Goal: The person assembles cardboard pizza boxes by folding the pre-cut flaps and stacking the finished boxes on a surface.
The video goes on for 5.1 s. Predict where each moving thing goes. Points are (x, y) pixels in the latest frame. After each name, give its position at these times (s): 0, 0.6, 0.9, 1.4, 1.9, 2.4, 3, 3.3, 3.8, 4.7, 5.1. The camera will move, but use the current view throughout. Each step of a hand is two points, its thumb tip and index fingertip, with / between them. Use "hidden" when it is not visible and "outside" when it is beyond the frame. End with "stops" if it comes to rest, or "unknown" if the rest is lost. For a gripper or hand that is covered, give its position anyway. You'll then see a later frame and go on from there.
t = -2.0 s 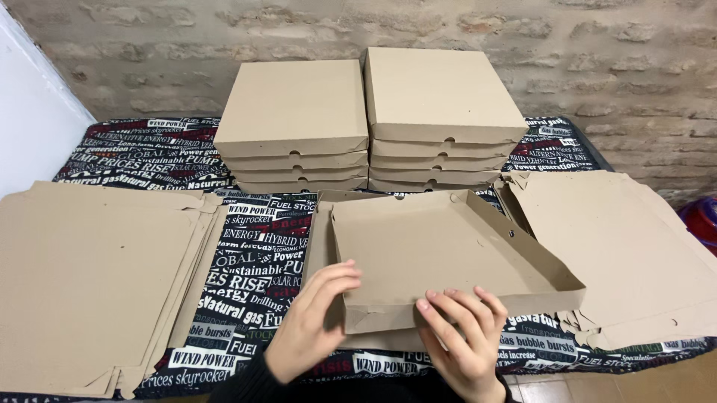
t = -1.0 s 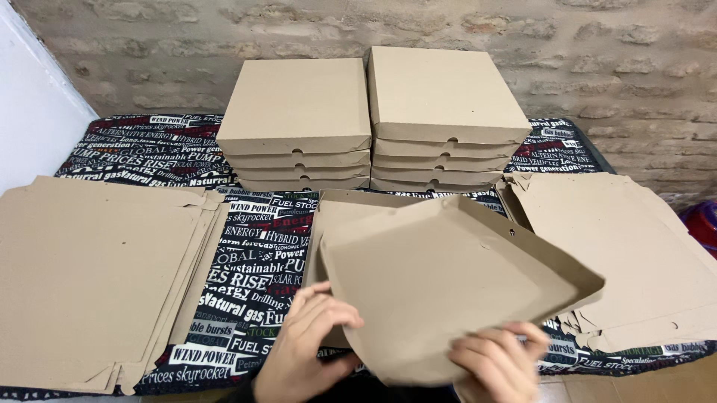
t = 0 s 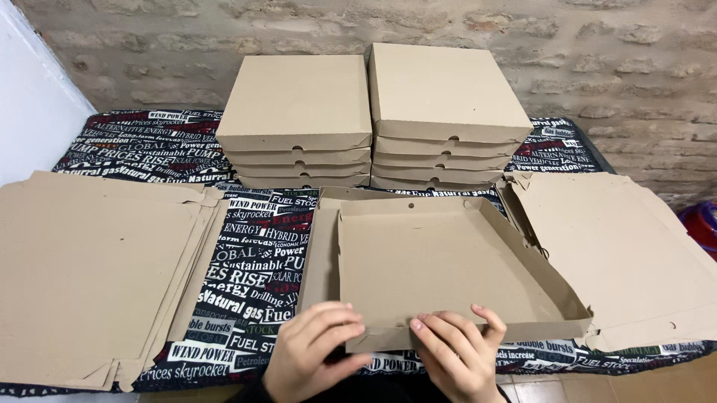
cardboard pizza box lid: (448, 272) (448, 285) (457, 319) (409, 258) (434, 262) (435, 268) (450, 303) (414, 265) (429, 269) (692, 213) (681, 272)
left hand: (375, 362)/(361, 329) (367, 358)/(359, 345) (291, 312)/(307, 284) (308, 312)/(312, 318) (359, 353)/(347, 330) (371, 353)/(360, 350) (308, 313)/(297, 294) (311, 314)/(299, 315) (358, 356)/(338, 344) (331, 356)/(333, 319) (318, 351)/(325, 330)
right hand: (419, 327)/(414, 324) (464, 362)/(451, 355) (541, 371)/(537, 391) (453, 355)/(472, 341) (435, 331)/(424, 322) (413, 341)/(405, 346) (558, 385)/(554, 385) (546, 324)/(573, 307) (450, 335)/(445, 325) (670, 316)/(694, 324) (630, 318)/(668, 330)

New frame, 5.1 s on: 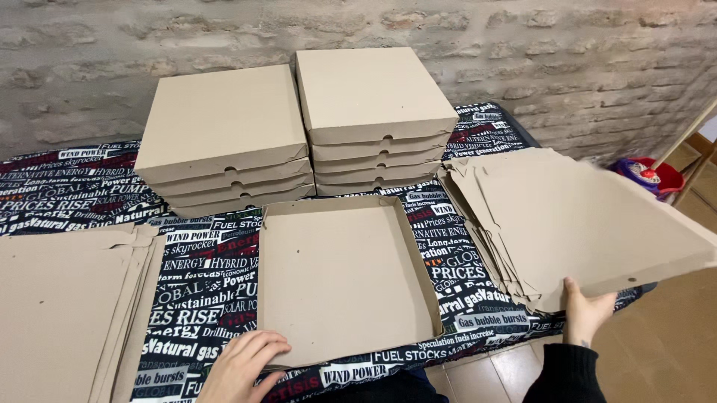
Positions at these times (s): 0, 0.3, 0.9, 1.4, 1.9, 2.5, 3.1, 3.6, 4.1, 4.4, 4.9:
cardboard pizza box lid: (594, 229) (553, 231) stops
cardboard pizza box base: (343, 278) (343, 278) (371, 267) (377, 267) (369, 302) (375, 282) (381, 279) (391, 292) (380, 288) (383, 289) (367, 285)
left hand: (284, 375)/(288, 351) (286, 365)/(285, 363) (306, 349)/(298, 331) (324, 357)/(321, 348) (237, 333)/(233, 315) (302, 362)/(312, 352) (331, 369)/(329, 365) (305, 361)/(319, 359) (256, 341)/(234, 339) (284, 352)/(285, 351) (331, 389)/(315, 366)
right hand: (567, 276)/(598, 280) (547, 279)/(608, 278) (359, 323)/(354, 313) (363, 331)/(346, 319) (503, 341)/(483, 341) (374, 333)/(377, 328) (368, 358)/(357, 338) (443, 364)/(431, 367) (467, 326)/(539, 317) (421, 358)/(445, 327) (375, 350)/(367, 338)

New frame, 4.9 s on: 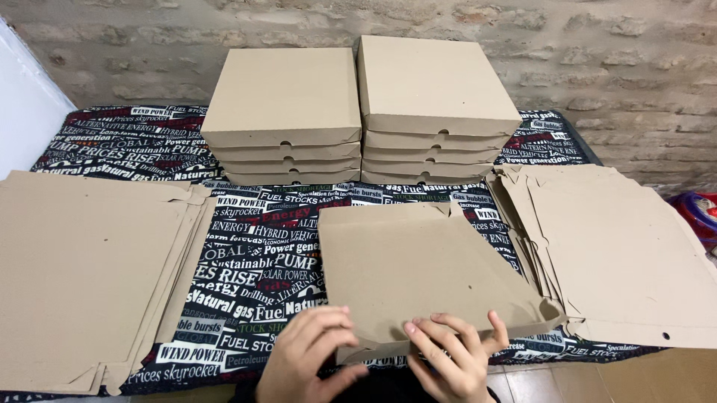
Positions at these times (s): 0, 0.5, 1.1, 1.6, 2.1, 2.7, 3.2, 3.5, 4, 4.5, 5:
cardboard pizza box base: (420, 274) (415, 274) (416, 288) (412, 279) (408, 279) (460, 324) (25, 218) (29, 287) (50, 278) stops
cardboard pizza box lid: (435, 81) (435, 81) (435, 81) (435, 81) (435, 81) (435, 81) (435, 81) (435, 81) (435, 81) (440, 85) (455, 147)
left hand: (368, 368)/(353, 343) (375, 375)/(352, 358) (279, 300)/(279, 280) (327, 338)/(329, 318) (338, 353)/(325, 349) (322, 312)/(334, 290) (30, 303)/outside (35, 344)/outside (292, 274)/(287, 211) (391, 127)/(358, 97) (368, 142)/(353, 132)
right hand: (414, 340)/(407, 327) (439, 355)/(428, 350) (537, 348)/(556, 338) (450, 326)/(444, 318) (448, 339)/(449, 326) (552, 339)/(541, 322) unknown

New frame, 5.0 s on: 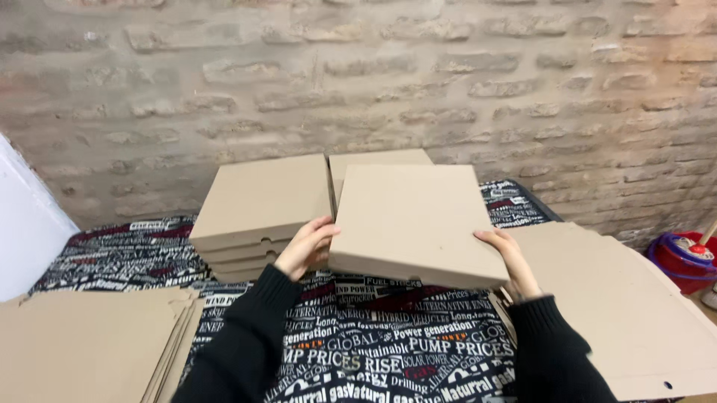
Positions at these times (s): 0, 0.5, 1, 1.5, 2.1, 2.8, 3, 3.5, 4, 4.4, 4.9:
cardboard pizza box lid: (414, 222) (366, 341) (345, 312) (356, 326) (371, 330) (358, 347) (385, 371) (387, 313) (392, 324) (396, 326) (414, 360)
left hand: (341, 227)/(330, 219) outside/(269, 364) (277, 382)/(268, 337) (278, 386)/(274, 346) (319, 386)/(311, 375) outside (258, 391)/(274, 366) (272, 388)/(287, 381) outside outside outside/(313, 375)
right hand: (472, 230)/(482, 230) (448, 355)/(454, 332) (430, 339)/(435, 306) (457, 326)/(489, 287) (388, 381)/(384, 369) outside outside (463, 382)/(521, 394) (393, 386)/(386, 385) (395, 397)/(386, 393) outside

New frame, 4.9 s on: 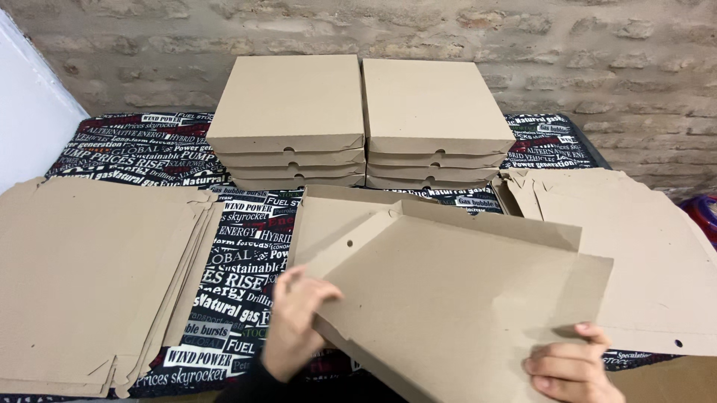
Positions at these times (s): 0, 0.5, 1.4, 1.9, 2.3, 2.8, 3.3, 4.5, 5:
cardboard pizza box lid: (459, 302) (425, 263) (440, 275) (461, 311) (409, 253) (426, 267) (428, 266) (631, 259) (631, 259)
cardboard pizza box base: (367, 264) (367, 264) (367, 264) (367, 264) (367, 264) (367, 264) (367, 264) (367, 264) (448, 261)
left hand: (305, 320)/(337, 295) (301, 311)/(305, 314) (381, 364)/(370, 358) (294, 309)/(314, 292) (306, 311)/(302, 307) (364, 361)/(346, 345) (358, 358)/(345, 357) (311, 349)/(312, 343) (372, 330)/(366, 319)
right hand: (543, 377)/(536, 382) (523, 332)/(585, 366) (423, 349)/(423, 350) (553, 369)/(535, 374) (490, 333)/(498, 333) (441, 321)/(432, 305) (483, 333)/(468, 305) (622, 318)/(714, 328) (405, 322)/(400, 307)

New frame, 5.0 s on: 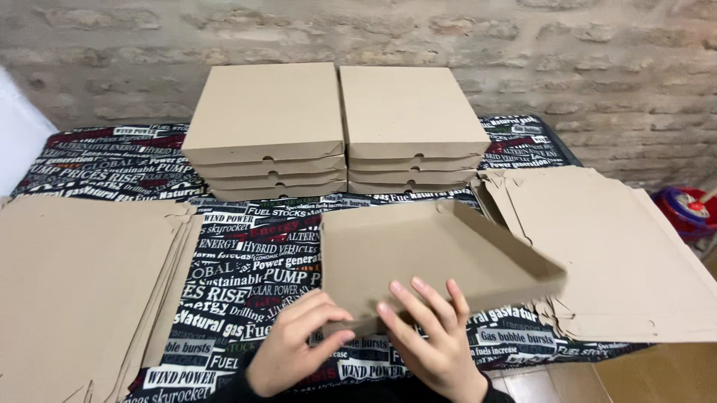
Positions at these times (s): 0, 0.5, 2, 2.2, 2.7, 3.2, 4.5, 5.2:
cardboard pizza box base: (426, 260) (414, 273) (404, 276) (406, 276) (401, 281) (409, 296) (388, 266) (382, 272)
left hand: (354, 333)/(348, 323) (340, 337)/(332, 335) (336, 357)/(330, 343) (340, 360)/(328, 347) (341, 362)/(331, 364) (273, 319)/(266, 307) (316, 358)/(316, 354) (274, 237)/(253, 237)
right hand: (387, 323)/(381, 309) (381, 340)/(372, 308) (387, 342)/(377, 328) (388, 341)/(378, 326) (419, 350)/(407, 346) (507, 340)/(511, 325) (406, 328)/(400, 319) unknown

